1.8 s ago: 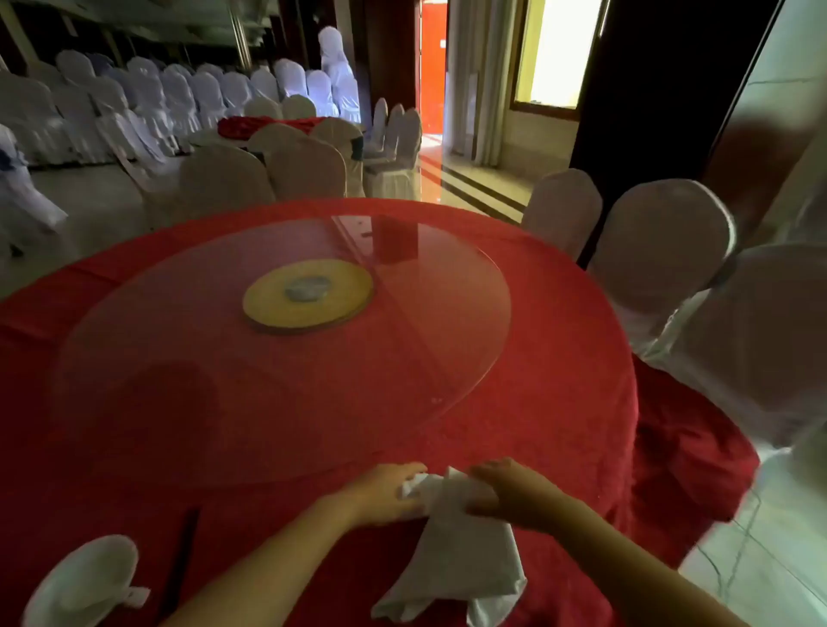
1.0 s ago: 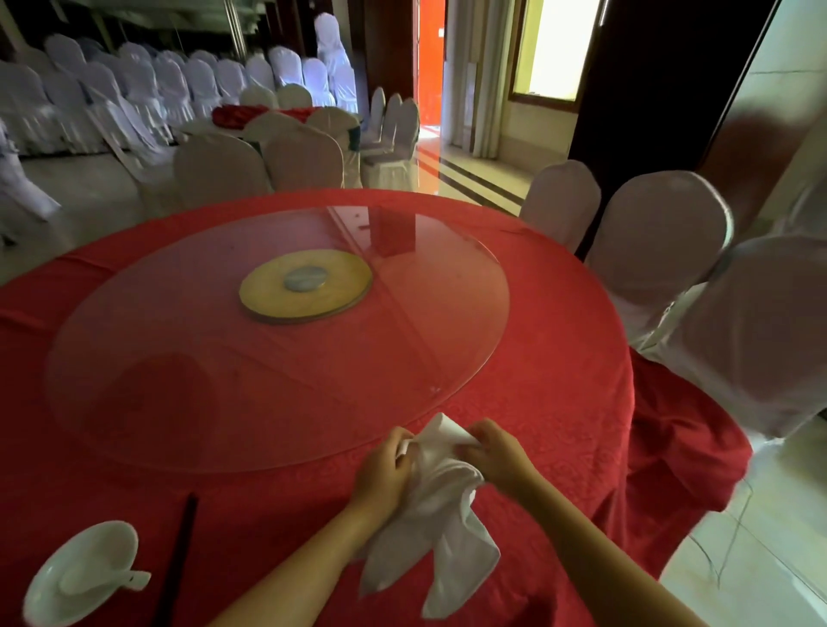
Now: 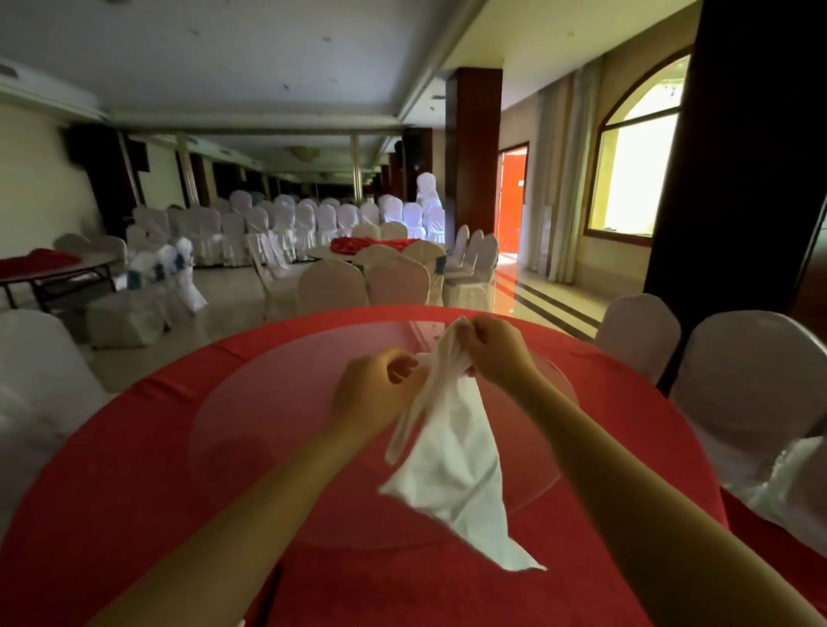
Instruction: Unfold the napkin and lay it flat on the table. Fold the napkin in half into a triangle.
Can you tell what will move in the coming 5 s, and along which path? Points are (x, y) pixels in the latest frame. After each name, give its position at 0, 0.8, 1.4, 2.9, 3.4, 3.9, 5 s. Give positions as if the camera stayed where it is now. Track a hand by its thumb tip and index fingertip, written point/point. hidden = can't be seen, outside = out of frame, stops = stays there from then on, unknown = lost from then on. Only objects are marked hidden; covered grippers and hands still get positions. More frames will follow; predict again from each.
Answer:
white cloth napkin: (455, 452) (408, 480) (389, 443) (418, 511) (435, 536) stops
left hand: (426, 366)/(416, 364) (416, 311)/(414, 309) (374, 290)/(358, 319) (341, 420)/(345, 421) (397, 503)/(391, 477) (396, 506)/(389, 479) outside/(435, 595)
right hand: (464, 322)/(463, 343) (420, 335)/(424, 354) (476, 371)/(477, 386) (473, 419)/(466, 410) (404, 509)/(407, 485) (494, 474)/(507, 458) (469, 575)/(488, 540)

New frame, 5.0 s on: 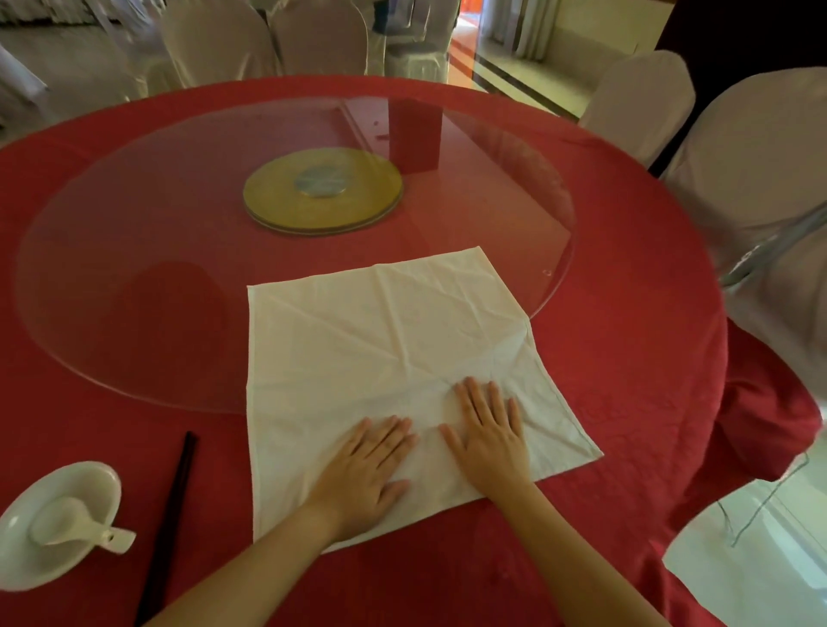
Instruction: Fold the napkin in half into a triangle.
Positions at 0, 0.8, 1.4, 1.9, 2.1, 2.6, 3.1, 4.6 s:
white cloth napkin: (401, 381) (401, 381) (396, 422) (395, 425) (390, 455) (371, 460) (363, 478) (379, 484)
left hand: (404, 487)/(404, 446) (374, 357)/(361, 322) (369, 352)/(354, 319) (355, 319)/(340, 300) (332, 317)/(351, 336) (324, 524)/(324, 503) (267, 622)/(255, 575) (365, 467)/(366, 429)
right hand: (446, 424)/(468, 381) (481, 395)/(506, 357) (480, 292)/(487, 277) (458, 289)/(455, 283) (408, 369)/(399, 347) (347, 525)/(349, 523) outside (484, 449)/(487, 431)

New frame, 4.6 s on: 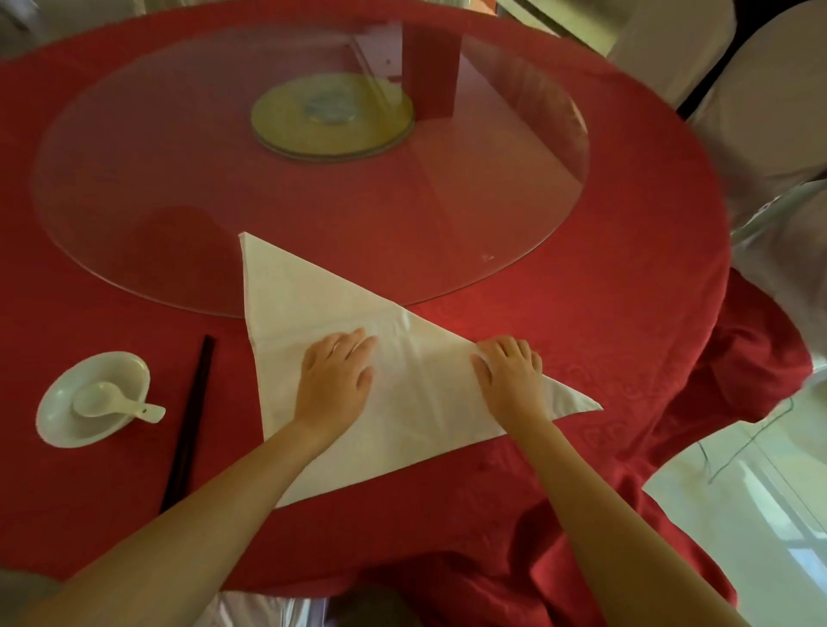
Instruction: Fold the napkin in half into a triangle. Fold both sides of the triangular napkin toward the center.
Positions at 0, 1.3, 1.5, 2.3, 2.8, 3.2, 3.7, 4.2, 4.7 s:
white cloth napkin: (381, 381) (386, 373) (404, 353) (465, 391) (422, 372) (413, 378) (414, 372) (405, 367) (403, 377)
left hand: (368, 366)/(370, 334) (327, 303)/(323, 309) (317, 280)/(292, 291) (309, 328)/(288, 350) (339, 298)/(337, 269) (459, 358)/(460, 323) (443, 340)/(447, 330) (440, 422)/(438, 401) (448, 477)/(441, 428)
right hand: (478, 357)/(483, 343) (483, 307)/(476, 309) (506, 278)/(511, 293) (568, 285)/(608, 307) (508, 270)/(510, 279) (533, 297)/(544, 291) (477, 370)/(467, 364) (454, 486)/(446, 478) (464, 516)/(456, 508)

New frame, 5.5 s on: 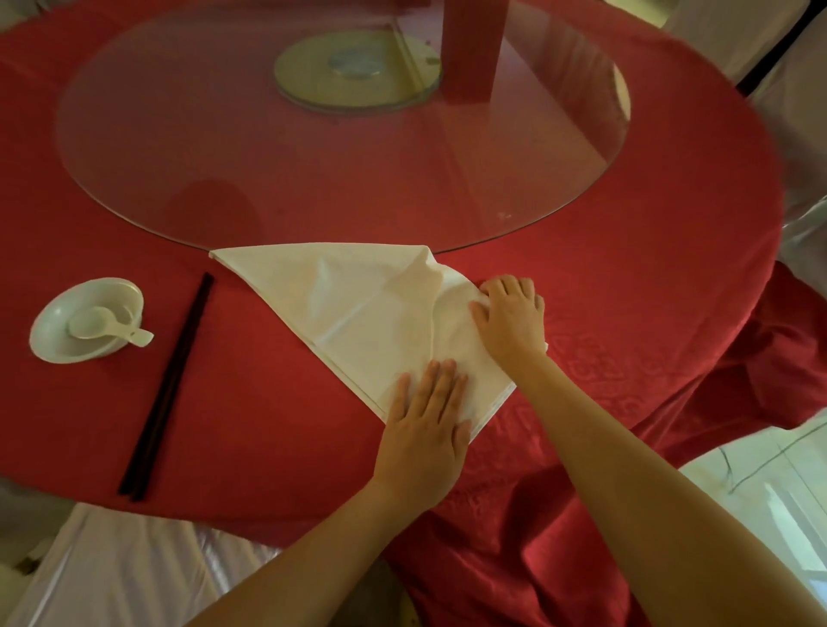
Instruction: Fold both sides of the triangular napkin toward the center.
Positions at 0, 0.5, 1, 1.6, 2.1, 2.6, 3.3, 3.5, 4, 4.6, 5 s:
white cloth napkin: (398, 323) (440, 354) (442, 353) (442, 353) (439, 354) (465, 381) (470, 395) (467, 398) (471, 400) (474, 395) (473, 403)
left hand: (463, 422)/(454, 382) (484, 468)/(497, 414) (487, 467)/(482, 417) (332, 271)/(307, 257) (342, 261)/(314, 257) (400, 401)/(424, 392) (430, 484)/(443, 461) (432, 502)/(455, 473) (432, 501)/(457, 472) (433, 497)/(451, 463) (433, 498)/(453, 469)
right hand: (477, 299)/(487, 288) (582, 346)/(583, 351) (504, 317)/(516, 282) (492, 340)/(505, 299) (500, 334)/(518, 295) (514, 337)/(522, 302) (492, 380)/(504, 334) (491, 385)/(501, 339) (490, 402)/(496, 353) (460, 499)/(461, 466) (471, 500)/(465, 493)

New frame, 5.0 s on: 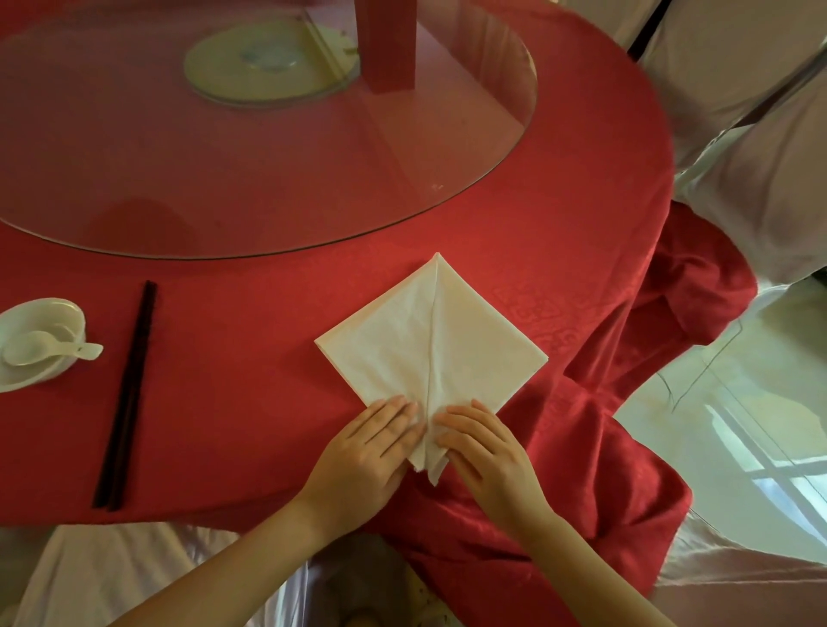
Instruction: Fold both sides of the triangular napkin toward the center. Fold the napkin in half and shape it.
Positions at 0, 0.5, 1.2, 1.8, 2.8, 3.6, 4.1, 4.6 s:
white cloth napkin: (433, 359) (430, 360) (430, 360) (430, 360) (431, 360) (428, 365) (428, 365) (433, 298)
left hand: (408, 446)/(423, 419) (443, 382)/(403, 347) (439, 385)/(414, 343) (443, 391)/(431, 362) (341, 317)/(332, 313) (339, 338)/(336, 342) (336, 334)/(344, 342) (309, 274)/(311, 250)
right hand: (442, 442)/(436, 437) (408, 317)/(402, 283) (446, 266)/(456, 237) (439, 291)/(448, 256) (511, 356)/(527, 353) (514, 363)/(521, 359) (516, 356)/(524, 370) (566, 277)/(563, 263)

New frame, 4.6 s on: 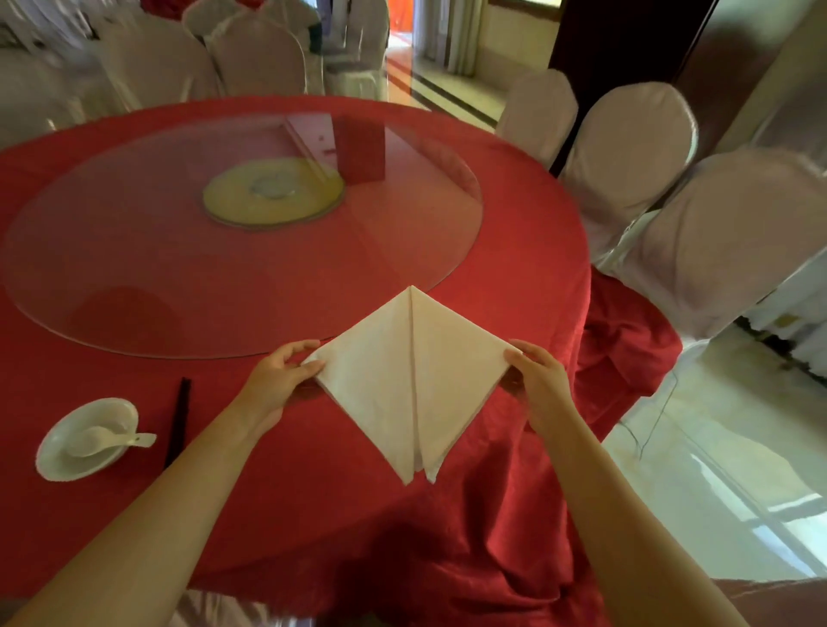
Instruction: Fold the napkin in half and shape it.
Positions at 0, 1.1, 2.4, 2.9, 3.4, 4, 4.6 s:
white cloth napkin: (413, 375) (380, 257) (388, 399) stops
left hand: (321, 364)/(322, 345) (263, 221)/(268, 224) (390, 454)/(387, 433) (395, 449)/(398, 441) (414, 424)/(402, 397) (428, 433)/(400, 407) (410, 444)/(403, 434)
right hand: (506, 354)/(503, 344) (484, 211)/(478, 210) (406, 438)/(413, 428) (408, 438)/(408, 437) (430, 370)/(421, 353) (455, 359)/(450, 349) (461, 358)/(453, 357)

